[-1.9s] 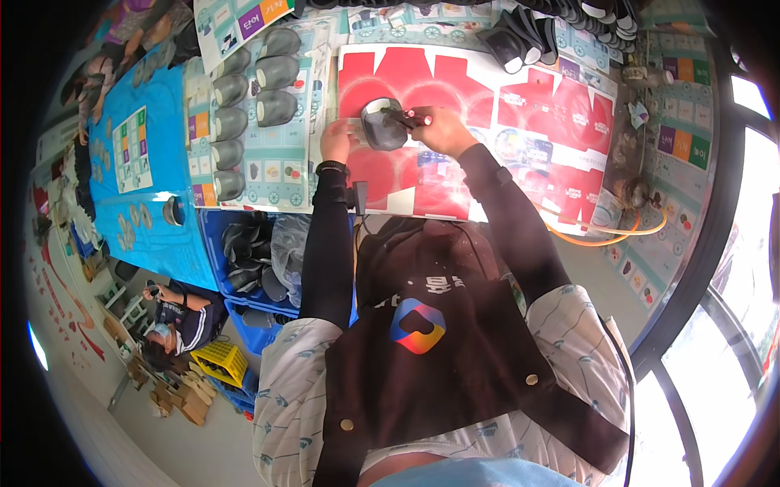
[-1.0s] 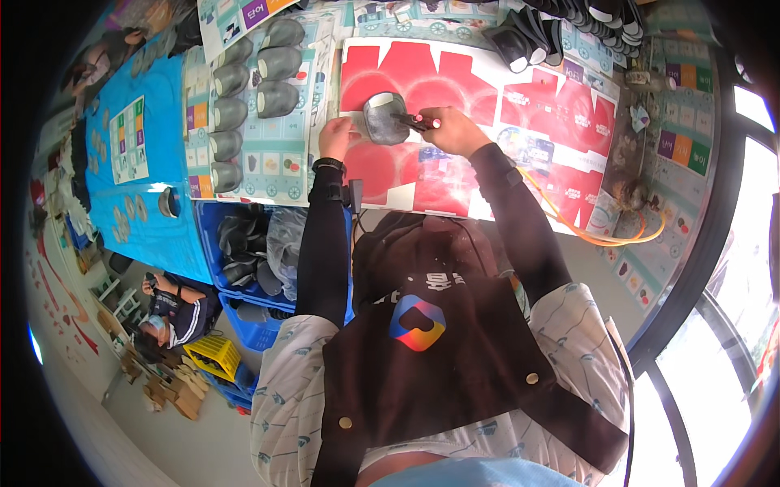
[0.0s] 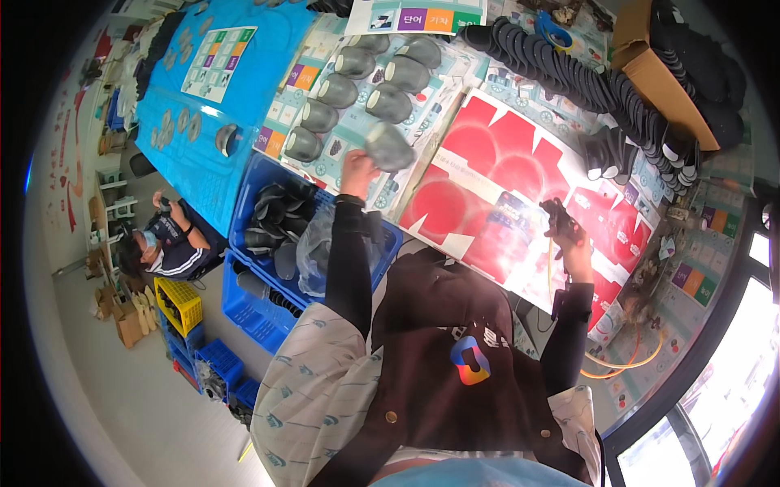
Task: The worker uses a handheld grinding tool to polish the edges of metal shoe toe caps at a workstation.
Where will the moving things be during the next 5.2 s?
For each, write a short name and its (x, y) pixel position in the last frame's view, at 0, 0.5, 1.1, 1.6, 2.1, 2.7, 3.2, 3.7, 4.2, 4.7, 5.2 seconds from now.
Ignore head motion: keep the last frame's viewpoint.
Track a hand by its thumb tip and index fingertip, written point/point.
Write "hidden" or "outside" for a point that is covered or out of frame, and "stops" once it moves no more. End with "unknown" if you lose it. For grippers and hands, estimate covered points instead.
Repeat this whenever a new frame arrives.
black spray gun with hose: (559, 222) (566, 253) (605, 281) (619, 293) (601, 272) (587, 239) (590, 247) (582, 258) stops
dark shoe toe cap: (389, 147) (373, 133) stops
dark shoe toe cap: (595, 158) (596, 160) (596, 162) (564, 243) (560, 232) (558, 228) (563, 231) (566, 233) (566, 233) (565, 232) (573, 237)
left hand: (372, 157)/(367, 153) (363, 152)/(358, 149) (578, 141)/(559, 139) (552, 221)/(556, 222) (540, 220)/(532, 202) (536, 211)/(531, 204) (540, 215)/(536, 208) (542, 216)/(540, 210) (540, 215)/(539, 209) (536, 212)/(534, 205) (546, 218)/(543, 211)
right hand: (558, 236)/(556, 221) (561, 268)/(562, 252) (599, 299)/(604, 283) (613, 309)/(616, 294) (599, 287)/(598, 276) (590, 252)/(587, 249) (593, 256)/(589, 254) (585, 267)/(584, 261) stops

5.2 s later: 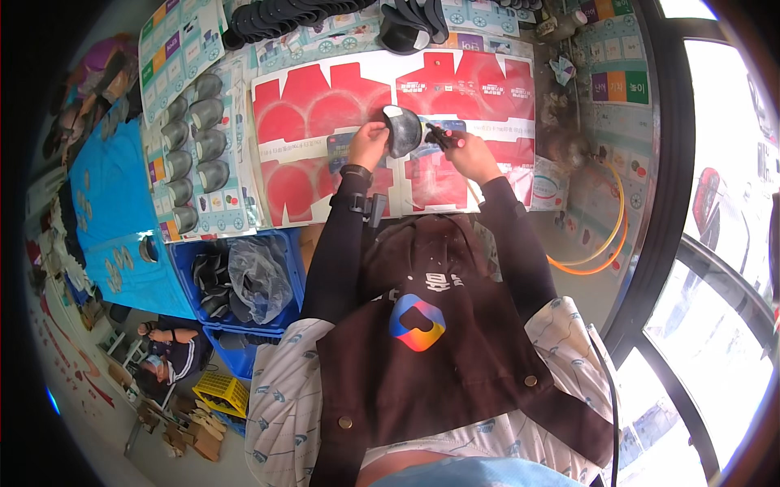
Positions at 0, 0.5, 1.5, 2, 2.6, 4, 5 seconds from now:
black spray gun with hose: (441, 138) (432, 153) (426, 124) (428, 119) (430, 135) (520, 151) (425, 207)
dark shoe toe cap: (403, 130) (404, 129) (393, 130) (393, 130) (393, 130) (382, 138) (181, 235)
left hand: (386, 129)/(384, 125) (396, 128)/(385, 125) (358, 125)/(360, 128) (343, 127)/(344, 131) (342, 128)/(343, 132) (374, 136)/(369, 138) (222, 225)/(221, 219)
right hand: (449, 147)/(449, 144) (444, 167)/(440, 163) (420, 139)/(416, 128) (422, 136)/(417, 128) (425, 147)/(421, 139) (517, 164)/(522, 144) (263, 199)/(265, 199)

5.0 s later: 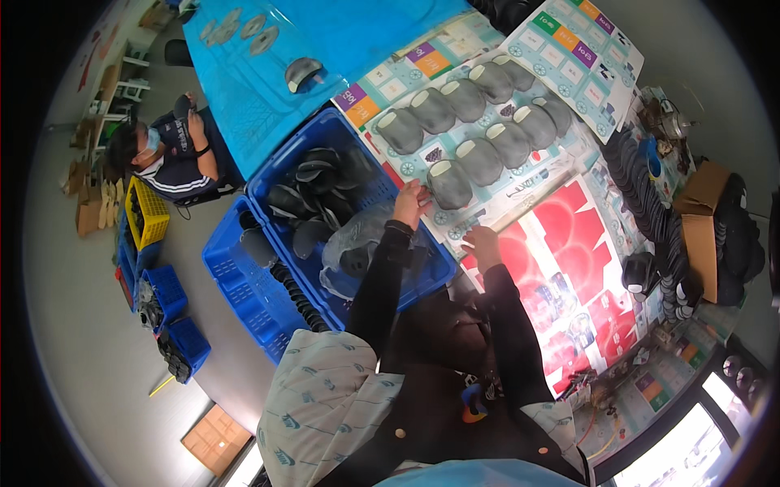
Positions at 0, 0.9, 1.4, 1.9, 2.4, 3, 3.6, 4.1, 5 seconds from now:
dark shoe toe cap: (479, 161) (479, 161) (485, 174) (493, 185) (493, 185) (492, 183) (489, 190) (463, 164) (408, 26)
dark shoe toe cap: (448, 184) (410, 175) (429, 203) (467, 231) (467, 235) (473, 229) (477, 235) (465, 207) (420, 48)
printed sheet with rows of toe caps: (480, 131) (475, 133) (473, 141) (474, 152) (473, 155) (465, 162) (457, 171) (430, 145) (374, 35)
left hand: (414, 186)/(415, 177) (379, 118)/(381, 120) (378, 151)/(382, 148) (384, 181)/(387, 176) (380, 177)/(385, 173) (380, 196)/(384, 192) (380, 222)/(382, 214) (361, 224)/(360, 216) (347, 94)/(346, 88)
right hand: (472, 229)/(470, 228) (421, 183)/(421, 252) (307, 194)/(336, 266) (336, 310)/(334, 248) (392, 309)/(348, 295) (504, 250)/(508, 245) (503, 252)/(516, 233) (498, 225)/(504, 204) (461, 56)/(467, 43)

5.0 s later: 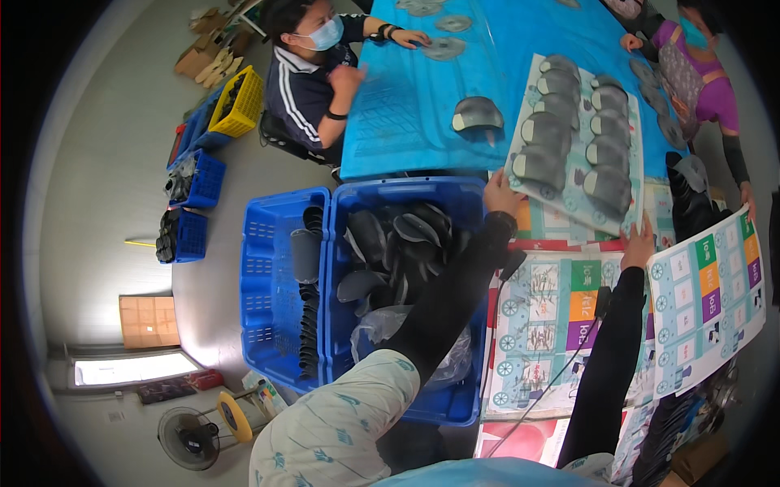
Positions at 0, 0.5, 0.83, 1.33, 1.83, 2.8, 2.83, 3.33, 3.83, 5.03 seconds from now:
dark shoe toe cap: (607, 191) (616, 175) (616, 175) (616, 175) (616, 175) (616, 175) (616, 175) hidden hidden hidden
dark shoe toe cap: outside outside outside outside outside outside outside outside outside (446, 442)
printed sheet with rows of toe caps: (576, 140) (565, 54) stops
printed sheet with colored squares: (707, 298) (707, 298) (707, 298) (556, 325) (553, 345) (589, 314) (589, 311) (594, 318) stops
left hand: (505, 175)/(507, 167) (509, 250)/(504, 229) (398, 406)/(408, 388) (326, 426)/(335, 412) (464, 378)/(469, 372) (514, 337)/(512, 332) (515, 334)/(511, 329) (487, 374)/(481, 369) (403, 437)/(408, 427) outside
right hand: (630, 224)/(642, 214) (607, 421)/(627, 410) (613, 455)/(621, 448) (538, 394)/(542, 382) outside outside outside outside outside outside

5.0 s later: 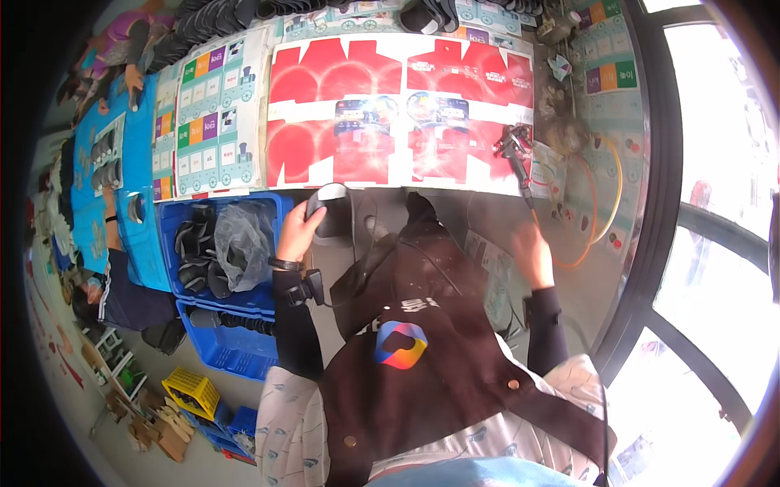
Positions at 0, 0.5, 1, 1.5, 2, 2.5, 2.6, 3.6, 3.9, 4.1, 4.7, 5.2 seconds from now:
black spray gun with hose: (514, 146) (515, 143) (528, 149) (506, 124) (508, 122) (510, 137) (509, 130) (505, 124) (516, 137) (516, 138) (506, 146) (510, 145)
dark shoe toe cap: (330, 213) (397, 173) (450, 137) (450, 138) (454, 136) (457, 134) (457, 134) (443, 124) (458, 130) (461, 129) (468, 128) (473, 127)
left hand: (324, 208)/(324, 202) (392, 167)/(383, 161) (450, 130)/(437, 122) (442, 127)/(437, 123) (447, 126)/(444, 123) (446, 126)/(446, 122) (445, 125)/(445, 122) (432, 117)/(430, 114) (439, 124)/(439, 120) (443, 123)/(442, 119) (453, 124)/(449, 121) (459, 124)/(449, 121)
right hand: (514, 239)/(521, 234) (512, 165)/(526, 150) (524, 167)/(524, 155) (506, 133)/(500, 132) (506, 128)/(504, 131) (510, 139)/(509, 144) (510, 135)/(509, 140) (506, 142)/(501, 137) (511, 141)/(508, 141) (510, 140)/(508, 150) (509, 150)/(503, 154) (511, 149)/(506, 153)

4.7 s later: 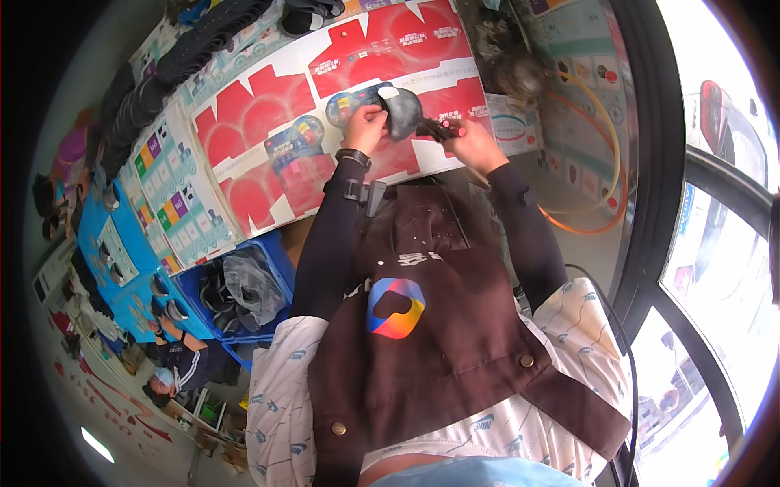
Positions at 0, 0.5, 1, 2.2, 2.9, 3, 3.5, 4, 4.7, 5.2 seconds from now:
black spray gun with hose: (438, 129) (441, 127) (421, 116) (415, 116) (427, 123) (436, 106) (430, 107) (350, 130) (406, 167) (454, 132)
dark shoe toe cap: (400, 112) (401, 111) (391, 111) (387, 110) (388, 111) (388, 109) (184, 156) (144, 166) stops
dark shoe toe cap: (300, 21) (300, 21) (300, 21) (300, 21) (300, 21) (300, 21) (300, 21) (300, 21) (313, 7) (269, 82)
left hand: (385, 112)/(381, 108) (391, 110)/(382, 108) (368, 116)/(361, 115) (337, 122)/(340, 118) (364, 121)/(365, 124) (376, 125)/(375, 128) (199, 167)/(198, 162) (162, 168)/(155, 173) (311, 21)/outside (260, 82)/(254, 78)
right hand: (445, 128)/(445, 131) (447, 127)/(447, 129) (426, 131)/(420, 121) (421, 116)/(415, 113) (426, 122)/(426, 124) (446, 115)/(441, 102) (441, 126)/(427, 111) (347, 135)/(346, 115) (410, 195)/(405, 171) (461, 155)/(457, 131)

